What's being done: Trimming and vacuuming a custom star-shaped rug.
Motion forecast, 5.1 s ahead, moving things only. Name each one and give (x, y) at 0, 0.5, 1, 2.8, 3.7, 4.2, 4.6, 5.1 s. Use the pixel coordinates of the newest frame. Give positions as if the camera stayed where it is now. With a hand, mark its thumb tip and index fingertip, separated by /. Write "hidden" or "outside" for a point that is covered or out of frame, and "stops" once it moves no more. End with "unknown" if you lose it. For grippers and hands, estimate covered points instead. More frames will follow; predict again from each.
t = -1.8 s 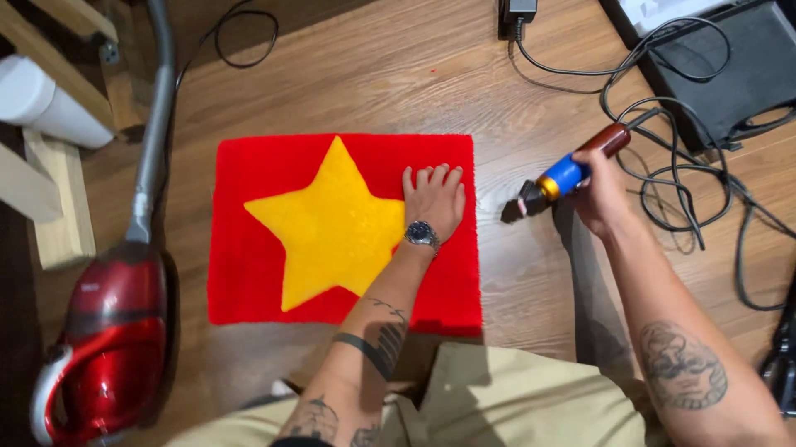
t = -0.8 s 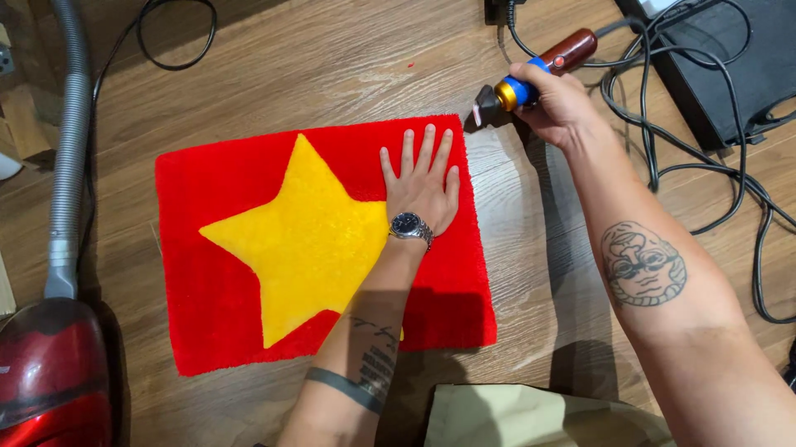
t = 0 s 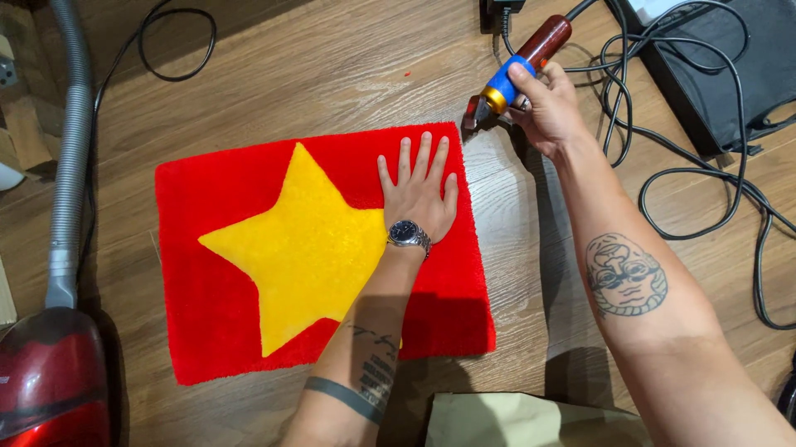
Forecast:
red and blue electric trimmer: (515, 75) (527, 85) (581, 154) (604, 197) stops
large black scissors: (790, 391) (790, 391) (790, 391) outside (583, 273) (586, 313) (587, 339) (591, 344)
red rug with yellow star: (320, 252) (320, 252) (320, 252) (320, 252) (320, 252) (328, 238) (328, 235) (335, 232)
left hand: (453, 176)/(444, 138) (454, 176)/(443, 136) (454, 173)/(443, 133) (486, 243)/(472, 206) (461, 156)/(445, 119) (503, 249)/(486, 208) (499, 213)/(480, 174) (499, 210)/(479, 171)
right hand: (515, 66)/(522, 61) (538, 62)/(527, 64) (561, 118)/(574, 118) outside (582, 290)/(558, 299) (592, 343)/(572, 340) (604, 380)/(582, 374) (616, 384)/(584, 388)

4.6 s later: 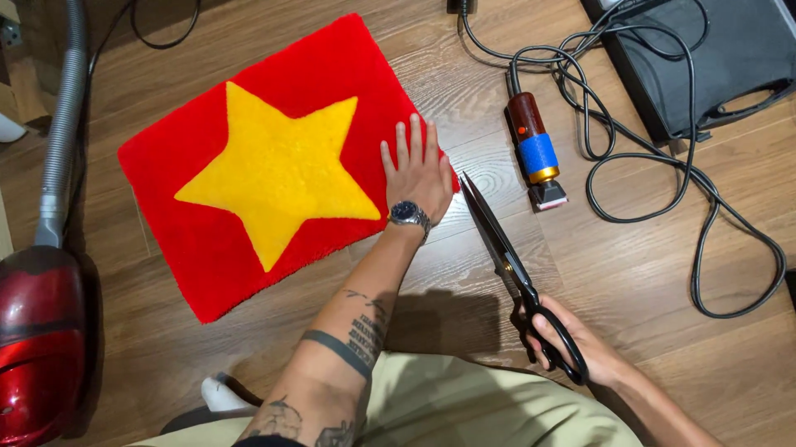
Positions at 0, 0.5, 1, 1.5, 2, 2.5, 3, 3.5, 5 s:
large black scissors: (517, 276) (518, 278) (512, 271) (508, 271) (507, 273) (506, 268) (500, 264) (498, 264) (498, 254)
right hand: (533, 317)/(518, 317) (540, 316)/(517, 327) (526, 309)/(503, 300) (521, 309)/(507, 316) (518, 312)/(501, 305) (520, 304)/(498, 299) (506, 301)/(497, 293) (505, 304)/(495, 302) (505, 287)/(498, 302)

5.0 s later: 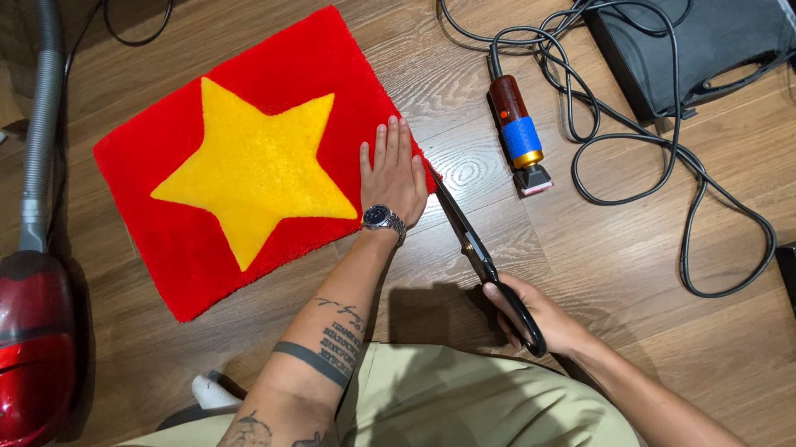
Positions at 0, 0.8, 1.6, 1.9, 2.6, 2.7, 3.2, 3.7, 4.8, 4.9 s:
large black scissors: (478, 251) (474, 246) (474, 244) (479, 242) (472, 239) (470, 239) (475, 236) (466, 232) stops
right hand: (486, 284)/(482, 299) (480, 278)/(480, 297) (483, 276)/(484, 291) (491, 276)/(484, 290) (475, 269)/(482, 288) (474, 270)/(482, 288) (480, 267)/(484, 286) (469, 264)/(480, 286) (475, 259)/(479, 280) (473, 259)/(480, 281)

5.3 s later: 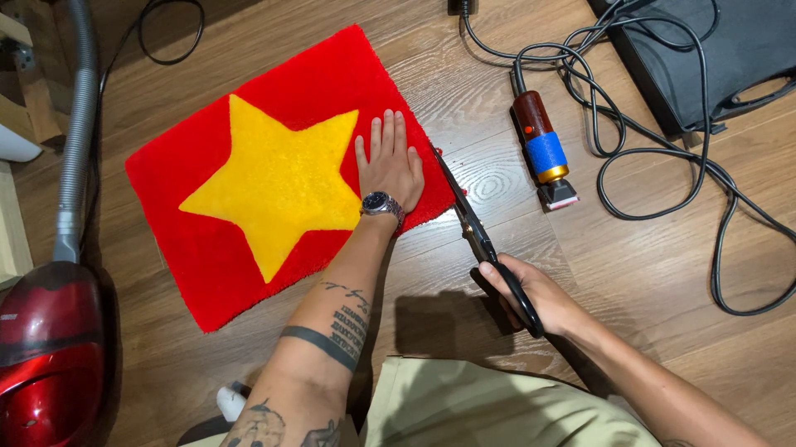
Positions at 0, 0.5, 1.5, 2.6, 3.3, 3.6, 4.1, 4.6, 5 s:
large black scissors: (479, 235) (477, 232) (473, 223) (471, 214) (467, 203) (462, 200) stops
left hand: (413, 149)/(396, 113) (413, 150)/(397, 113) (413, 149)/(396, 112) (414, 149)/(396, 113) (414, 148)/(396, 112) (413, 149)/(396, 112) (413, 147)/(395, 111) (405, 125)/(394, 110) (393, 114)/(377, 79)
right hand: (481, 267)/(488, 288) (482, 265)/(490, 288) (477, 257)/(481, 275) (474, 244)/(483, 268) (467, 234)/(472, 252) (461, 229)/(471, 246) (456, 219)/(467, 237) (459, 219)/(478, 240) (457, 220)/(471, 240)

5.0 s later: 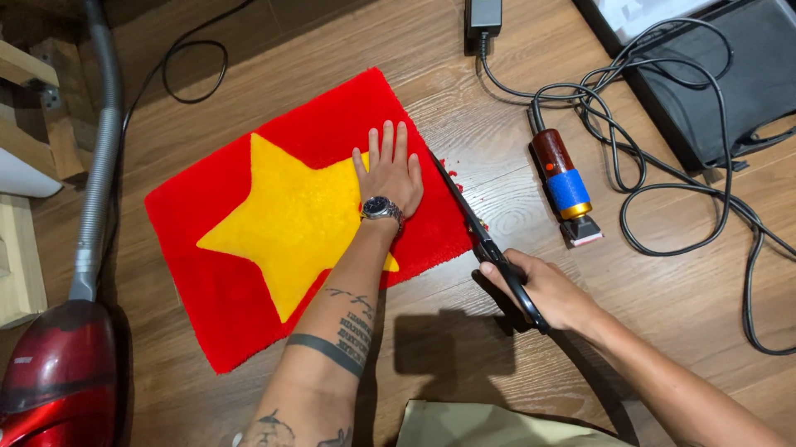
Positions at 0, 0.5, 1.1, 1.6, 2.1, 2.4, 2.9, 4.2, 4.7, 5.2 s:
large black scissors: (484, 241) (482, 237) (480, 227) (481, 224) (476, 219) (476, 219) (473, 216) (464, 204) (461, 203) (457, 202)
right hand: (484, 267)/(497, 285) (480, 261)/(493, 276) (479, 255)/(493, 273) (478, 250)/(490, 270) (474, 243)/(486, 267) (476, 243)/(487, 267) (470, 237)/(481, 261) (457, 223)/(474, 249) (452, 223)/(464, 244) (445, 221)/(457, 233)

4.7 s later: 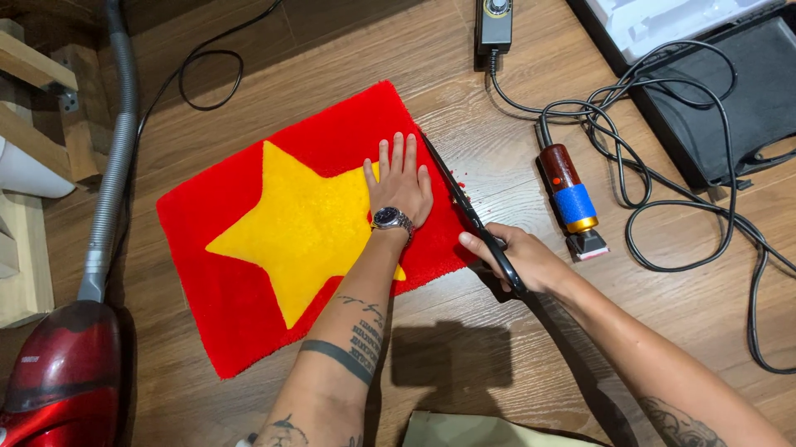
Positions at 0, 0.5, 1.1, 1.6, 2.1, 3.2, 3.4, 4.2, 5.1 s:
large black scissors: (471, 215) (467, 214) (468, 213) (473, 222) (474, 229) (465, 219) (462, 218) (459, 213) (454, 202)
left hand: (424, 169)/(409, 135) (423, 168)/(409, 134) (424, 168)/(409, 134) (427, 178)/(412, 142) (415, 159)/(399, 126) stops
right hand: (462, 236)/(473, 256) (455, 233)/(466, 245) (456, 233)/(469, 246) (466, 242)/(471, 258) (477, 253)/(481, 278) (464, 243)/(470, 269) (459, 244)/(467, 267) (456, 237)/(463, 259) (450, 222)/(455, 242)

